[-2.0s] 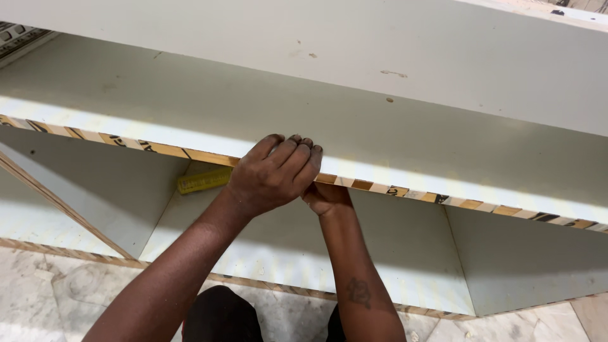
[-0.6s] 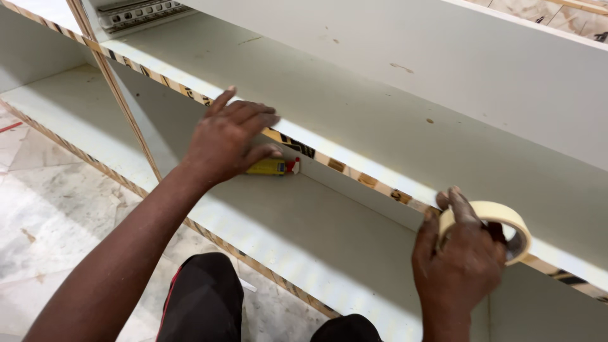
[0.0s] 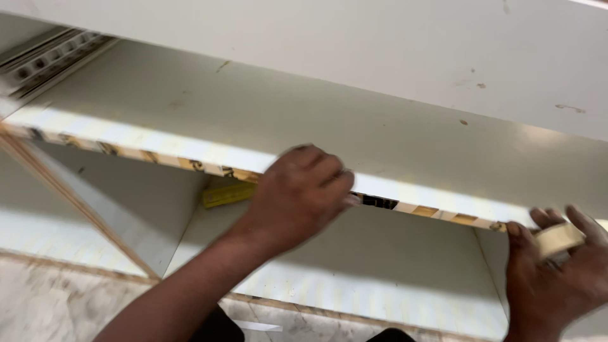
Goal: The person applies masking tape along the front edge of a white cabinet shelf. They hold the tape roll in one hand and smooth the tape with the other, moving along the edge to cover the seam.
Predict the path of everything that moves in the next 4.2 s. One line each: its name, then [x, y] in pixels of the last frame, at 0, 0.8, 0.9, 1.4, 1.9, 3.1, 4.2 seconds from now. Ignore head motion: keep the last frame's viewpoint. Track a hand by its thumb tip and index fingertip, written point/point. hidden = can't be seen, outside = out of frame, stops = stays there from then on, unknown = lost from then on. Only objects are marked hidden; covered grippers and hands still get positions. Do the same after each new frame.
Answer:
roll of cream masking tape: [558, 241] [436, 234] [436, 233] [434, 221] [429, 227] [453, 229] [384, 297]
left hand: [353, 205]/[341, 186] [302, 212]/[306, 186] [299, 206]/[305, 184] [299, 197]/[308, 183] [302, 200]/[307, 189] [365, 210]/[346, 205] [365, 266]/[346, 254]
right hand: [511, 223]/[560, 220] [373, 223]/[414, 203] [379, 222]/[415, 202] [387, 215]/[411, 197] [381, 226]/[407, 196] [396, 215]/[425, 205] [370, 300]/[404, 266]

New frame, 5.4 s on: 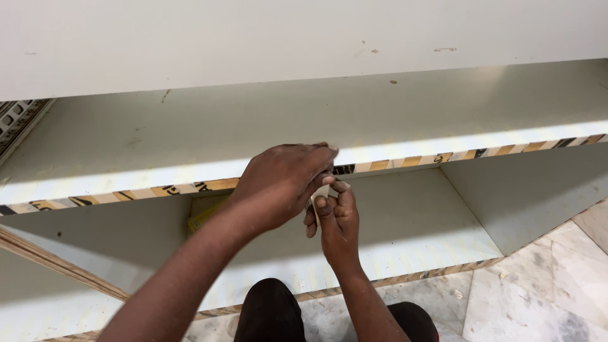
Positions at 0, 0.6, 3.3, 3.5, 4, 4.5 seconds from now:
roll of cream masking tape: [319, 201] [365, 217] [305, 231] [304, 239] [332, 231] [328, 214]
left hand: [328, 177]/[326, 161] [358, 119]/[351, 86] unknown
right hand: [323, 197]/[324, 182] [383, 225]/[384, 206] [308, 219]/[301, 214] [313, 234]/[303, 224] [346, 231]/[334, 223] [339, 214]/[332, 214]

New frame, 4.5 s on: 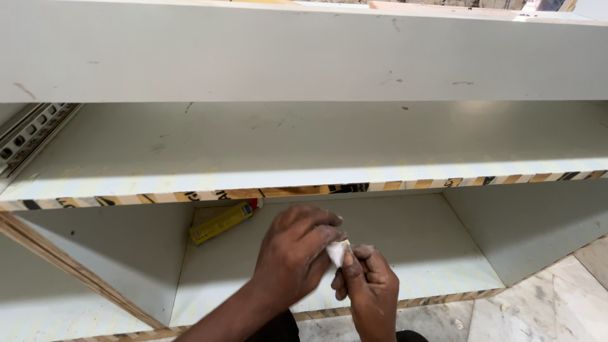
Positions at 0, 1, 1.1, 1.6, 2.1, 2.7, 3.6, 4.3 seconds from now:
roll of cream masking tape: [340, 256] [332, 241] [332, 241] [331, 239] hidden hidden hidden hidden
left hand: [335, 252]/[339, 232] [339, 205]/[337, 195] [339, 207]/[338, 195] [336, 207]/[334, 197] [335, 202]/[335, 196] [335, 189]/[332, 184] [326, 208]/[325, 192] [329, 203]/[323, 190]
right hand: [350, 256]/[342, 255] [338, 222]/[327, 222] [337, 222]/[327, 226] [338, 221]/[327, 230] [334, 221]/[331, 223] [331, 215]/[332, 225] [336, 227]/[329, 228] [329, 225]/[328, 218]

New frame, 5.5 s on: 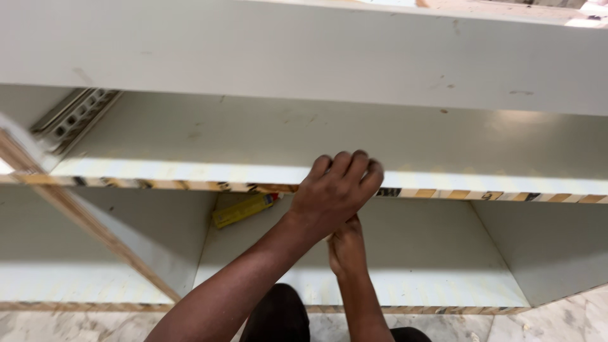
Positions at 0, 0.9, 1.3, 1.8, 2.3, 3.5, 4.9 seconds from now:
roll of cream masking tape: hidden [341, 232] [341, 219] [340, 209] [339, 201] hidden [313, 220]
left hand: [362, 179]/[369, 166] [349, 189]/[345, 187] [350, 177]/[349, 170] [345, 168]/[346, 159] [354, 156]/[344, 123] [332, 178]/[332, 167] [322, 181]/[319, 178]
right hand: [333, 211]/[334, 198] [351, 227]/[345, 213] [353, 201]/[340, 204] [346, 205]/[341, 196] [345, 185]/[336, 183] [347, 186]/[342, 176] [317, 213]/[324, 194]

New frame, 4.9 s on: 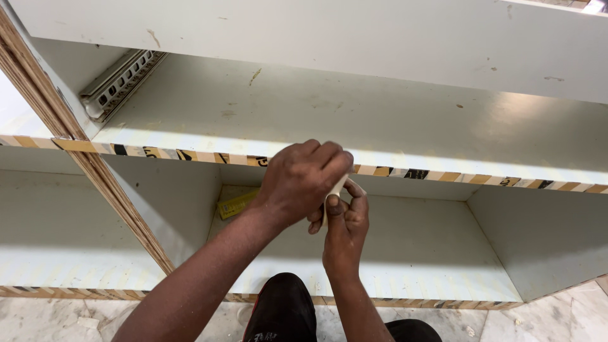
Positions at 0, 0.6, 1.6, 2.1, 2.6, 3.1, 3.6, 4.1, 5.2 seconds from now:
roll of cream masking tape: [329, 202] [325, 196] [325, 193] [324, 197] [323, 201] [323, 205] [310, 213] [305, 203] [302, 195]
left hand: [341, 164]/[338, 161] [347, 154]/[338, 151] [337, 147]/[330, 112] [332, 174]/[341, 150] [329, 165]/[331, 149] [326, 171]/[330, 152] [311, 208]/[305, 202] [310, 161]/[310, 161] [311, 156]/[307, 146]
right hand: [335, 195]/[338, 179] [333, 185]/[321, 188] [331, 180]/[320, 178] [334, 181]/[329, 173] [342, 171]/[337, 163] [330, 191]/[330, 174] [306, 226]/[327, 186] [312, 189]/[305, 185] [309, 183]/[304, 176]

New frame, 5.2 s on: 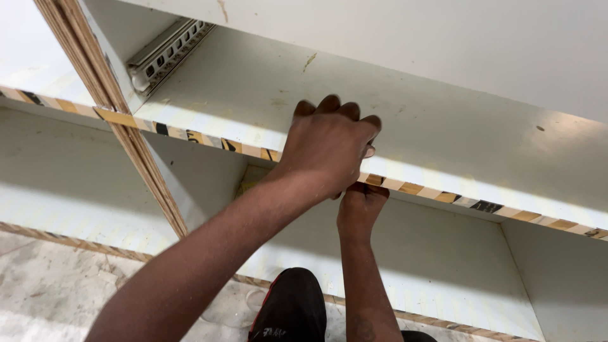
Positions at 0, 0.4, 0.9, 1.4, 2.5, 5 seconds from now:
roll of cream masking tape: [344, 189] [343, 186] [329, 197] [317, 208] [435, 179] hidden
left hand: [363, 150]/[361, 139] [373, 132]/[376, 114] [331, 176]/[342, 156] [327, 179]/[331, 162] [330, 155]/[330, 141] [175, 176]/[140, 161]
right hand: [353, 179]/[350, 170] [352, 171]/[345, 168] [341, 189]/[347, 183] [339, 171]/[333, 172] [388, 190]/[401, 162] unknown

